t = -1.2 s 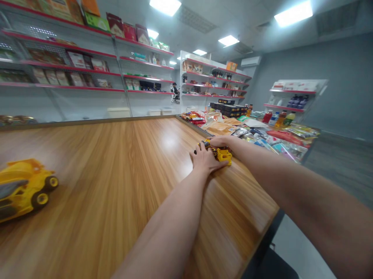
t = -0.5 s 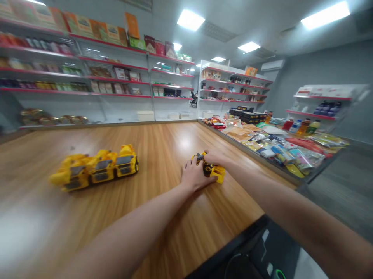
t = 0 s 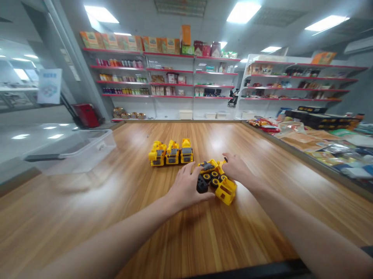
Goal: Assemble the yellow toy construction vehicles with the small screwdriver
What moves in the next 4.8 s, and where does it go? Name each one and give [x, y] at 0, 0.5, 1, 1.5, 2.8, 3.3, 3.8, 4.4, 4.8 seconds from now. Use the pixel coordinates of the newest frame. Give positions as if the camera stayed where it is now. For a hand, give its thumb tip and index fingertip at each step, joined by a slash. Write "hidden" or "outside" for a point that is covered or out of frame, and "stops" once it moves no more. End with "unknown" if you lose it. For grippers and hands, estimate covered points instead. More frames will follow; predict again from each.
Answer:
black toy chassis: [202, 184] [199, 182] [194, 196] [193, 198] [195, 202] [195, 203] [193, 198] stops
small black screwdriver: hidden hidden hidden [217, 180] [217, 186] [216, 187] [216, 189] [218, 185] [219, 186]
black and yellow toy wheel: [206, 177] [206, 177] [206, 177] [206, 179] [202, 188] [203, 188] [201, 185] [202, 186] [203, 188]
black and yellow toy wheel: [214, 175] [204, 176] stops
yellow toy dump bed: [226, 191] [223, 190] hidden hidden hidden hidden [229, 178] stops
left hand: [214, 198]/[206, 169] [200, 207]/[208, 183] [197, 210]/[203, 187] [197, 211]/[199, 177] [198, 217]/[205, 183] [196, 218]/[204, 181] [190, 208]/[201, 178] [192, 211]/[203, 180] [193, 215]/[206, 180]
right hand: [221, 162]/[223, 157] [227, 188]/[224, 188] [216, 186]/[219, 186] [208, 183]/[209, 184] [209, 187]/[209, 190] [209, 188]/[206, 190] [207, 188]/[211, 196] [209, 185]/[208, 190] [210, 187]/[209, 192]

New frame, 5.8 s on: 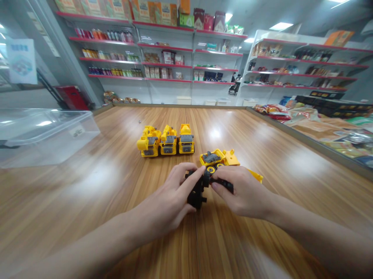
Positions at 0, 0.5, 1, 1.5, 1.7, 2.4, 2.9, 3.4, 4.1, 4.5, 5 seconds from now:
black toy chassis: [196, 191] [192, 189] [190, 191] [189, 190] [189, 190] [191, 192] [191, 192] [192, 192] [188, 190] stops
small black screwdriver: [224, 184] [224, 183] [221, 190] [219, 189] [222, 190] [223, 192] [224, 190] [224, 189] [229, 171] [223, 176] [222, 178]
black and yellow toy wheel: [206, 179] [205, 180] [201, 189] [200, 187] [201, 188] [203, 189] [202, 190] [203, 190] [200, 184] [198, 181] [198, 181]
left hand: [189, 202]/[207, 170] [193, 189]/[203, 165] [199, 202]/[205, 182] [199, 198]/[203, 183] [200, 199]/[203, 184] [200, 201]/[207, 187] [201, 201]/[208, 187] [201, 201]/[208, 187] [198, 197]/[201, 172] [194, 197]/[199, 171] [193, 200]/[199, 168]
right hand: [214, 185]/[218, 191] [213, 184]/[214, 188] [210, 192]/[210, 196] [211, 191]/[208, 193] [209, 190]/[213, 203] [211, 194]/[211, 196] [211, 193]/[211, 195] [209, 191]/[219, 202] [219, 170]/[222, 179] [217, 178]/[211, 170] [218, 178]/[210, 174]

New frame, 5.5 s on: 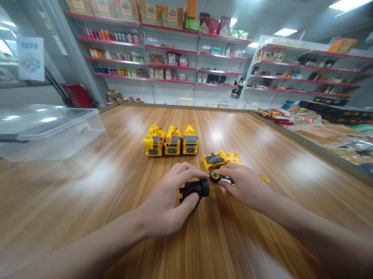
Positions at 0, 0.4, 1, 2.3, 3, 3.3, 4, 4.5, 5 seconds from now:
black toy chassis: [191, 191] [190, 189] [190, 194] [194, 186] [192, 194] [193, 196] [196, 194] stops
small black screwdriver: [226, 179] [226, 180] [226, 183] [223, 178] [236, 192] [231, 196] [228, 197] stops
black and yellow toy wheel: [205, 188] [199, 180] hidden [182, 189] hidden hidden hidden hidden hidden
black and yellow toy wheel: [214, 177] [215, 179] [209, 181] [207, 179] [202, 190] [203, 194] stops
left hand: [196, 196]/[210, 181] [197, 193]/[208, 173] [199, 175]/[198, 171] [201, 189]/[194, 179] [209, 203]/[208, 187] [209, 209]/[209, 195] [207, 205]/[209, 186] [205, 206]/[208, 189] [206, 208]/[209, 190]
right hand: [220, 180]/[212, 176] [219, 182]/[214, 179] [214, 182]/[212, 181] [213, 180]/[212, 179] [219, 193]/[216, 193] [219, 199]/[215, 200] [217, 199]/[214, 199] [216, 198]/[216, 198] [215, 199]/[221, 208]

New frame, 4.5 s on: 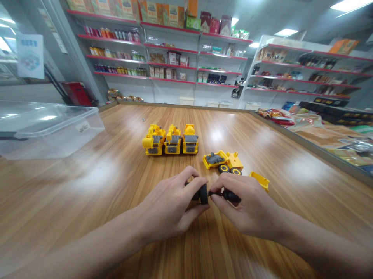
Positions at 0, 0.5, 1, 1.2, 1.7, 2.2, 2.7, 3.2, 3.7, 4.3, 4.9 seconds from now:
black toy chassis: [196, 195] [196, 196] [196, 197] [196, 197] [196, 197] [196, 196] [194, 198] [191, 200] [193, 202] [193, 209] [195, 216]
small black screwdriver: [228, 196] [229, 199] [226, 200] [227, 198] [225, 199] [224, 198] [224, 200] [220, 204] [225, 201] [219, 200] [218, 200]
black and yellow toy wheel: [204, 194] [205, 195] [205, 196] [205, 196] [205, 197] [205, 197] [205, 199] [201, 207] [202, 213] [204, 221] [208, 231]
left hand: [205, 206]/[208, 189] [206, 208]/[209, 190] [205, 207]/[208, 193] [205, 209]/[210, 190] [204, 208]/[208, 192] [203, 209]/[208, 187] [208, 210]/[208, 192] [190, 180]/[190, 180] [193, 186]/[185, 192] [178, 196]/[186, 196] [185, 199]/[186, 209]
right hand: [216, 197]/[216, 198] [215, 198]/[221, 208] [215, 201]/[216, 202] [216, 199]/[218, 205] [216, 200]/[217, 208] [211, 200]/[218, 214] [212, 204]/[222, 217] [215, 205]/[223, 213] [215, 201]/[204, 201] [211, 207]/[205, 201] [213, 205]/[205, 206]

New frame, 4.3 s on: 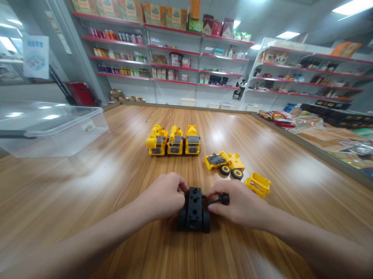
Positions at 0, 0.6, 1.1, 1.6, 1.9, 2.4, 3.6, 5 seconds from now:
black toy chassis: [195, 208] [197, 215] [202, 202] [202, 199] [203, 196] [204, 196] [211, 232] [210, 217]
small black screwdriver: [220, 200] [220, 201] [223, 189] [226, 187] [228, 186] [228, 187] [221, 205] [225, 190]
black and yellow toy wheel: [182, 219] [182, 225] [190, 214] [189, 208] [191, 205] [191, 206] [195, 248] [191, 223]
black and yellow toy wheel: [206, 221] [210, 230] [214, 215] [212, 212] [213, 208] [214, 209] [226, 251] [221, 238]
left hand: [181, 195]/[188, 196] [187, 199]/[188, 208] [192, 187]/[194, 190] [195, 183]/[195, 186] [194, 183]/[196, 185] [194, 184]/[197, 186] [190, 167]/[185, 169] [188, 170]/[189, 172]
right hand: [213, 207]/[207, 201] [215, 205]/[207, 206] [212, 190]/[208, 190] [214, 189]/[211, 191] [215, 189]/[212, 191] [215, 191]/[214, 193] [208, 231]/[222, 232] [208, 202]/[215, 214]

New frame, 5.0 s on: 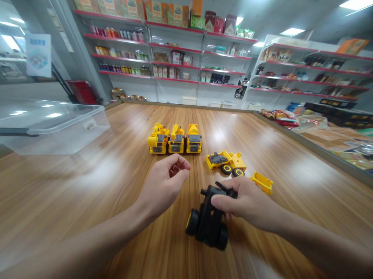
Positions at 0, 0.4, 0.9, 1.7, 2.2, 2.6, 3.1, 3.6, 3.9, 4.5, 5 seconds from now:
black toy chassis: [211, 216] [202, 202] [202, 192] [195, 177] [196, 183] [196, 190] [194, 194] [193, 196] [192, 198] [191, 206] [189, 212]
small black screwdriver: [227, 190] [223, 185] [225, 182] [228, 178] [234, 181] [231, 188] [231, 183] [227, 177] [232, 187] [226, 191] [226, 194]
black and yellow toy wheel: [192, 222] hidden hidden [182, 168] hidden hidden hidden hidden hidden hidden hidden
black and yellow toy wheel: [222, 238] hidden hidden [191, 193] [198, 197] [202, 207] [207, 204] [208, 207] [206, 212] [205, 215] [202, 225]
black and yellow toy wheel: [227, 170] [227, 170] [226, 169] [220, 178] [213, 170] [210, 180] [208, 177] [208, 179] [208, 183] [203, 188] [204, 193]
left hand: [189, 169]/[190, 171] [213, 218]/[210, 190] [198, 202]/[209, 186] [188, 164]/[203, 176] [210, 188]/[208, 172] [216, 196]/[213, 178] [208, 184]/[208, 176] [209, 195]/[210, 176] [208, 198]/[212, 179] [209, 181]/[210, 187] [210, 189]/[209, 194]
right hand: [209, 201]/[216, 213] [209, 184]/[219, 200] [238, 171]/[234, 173] [222, 182]/[225, 180] [220, 182]/[216, 170] [216, 191]/[212, 181] [214, 184]/[213, 180] [212, 178]/[211, 181] [213, 190]/[212, 184] [210, 196]/[208, 187] [216, 194]/[220, 203]

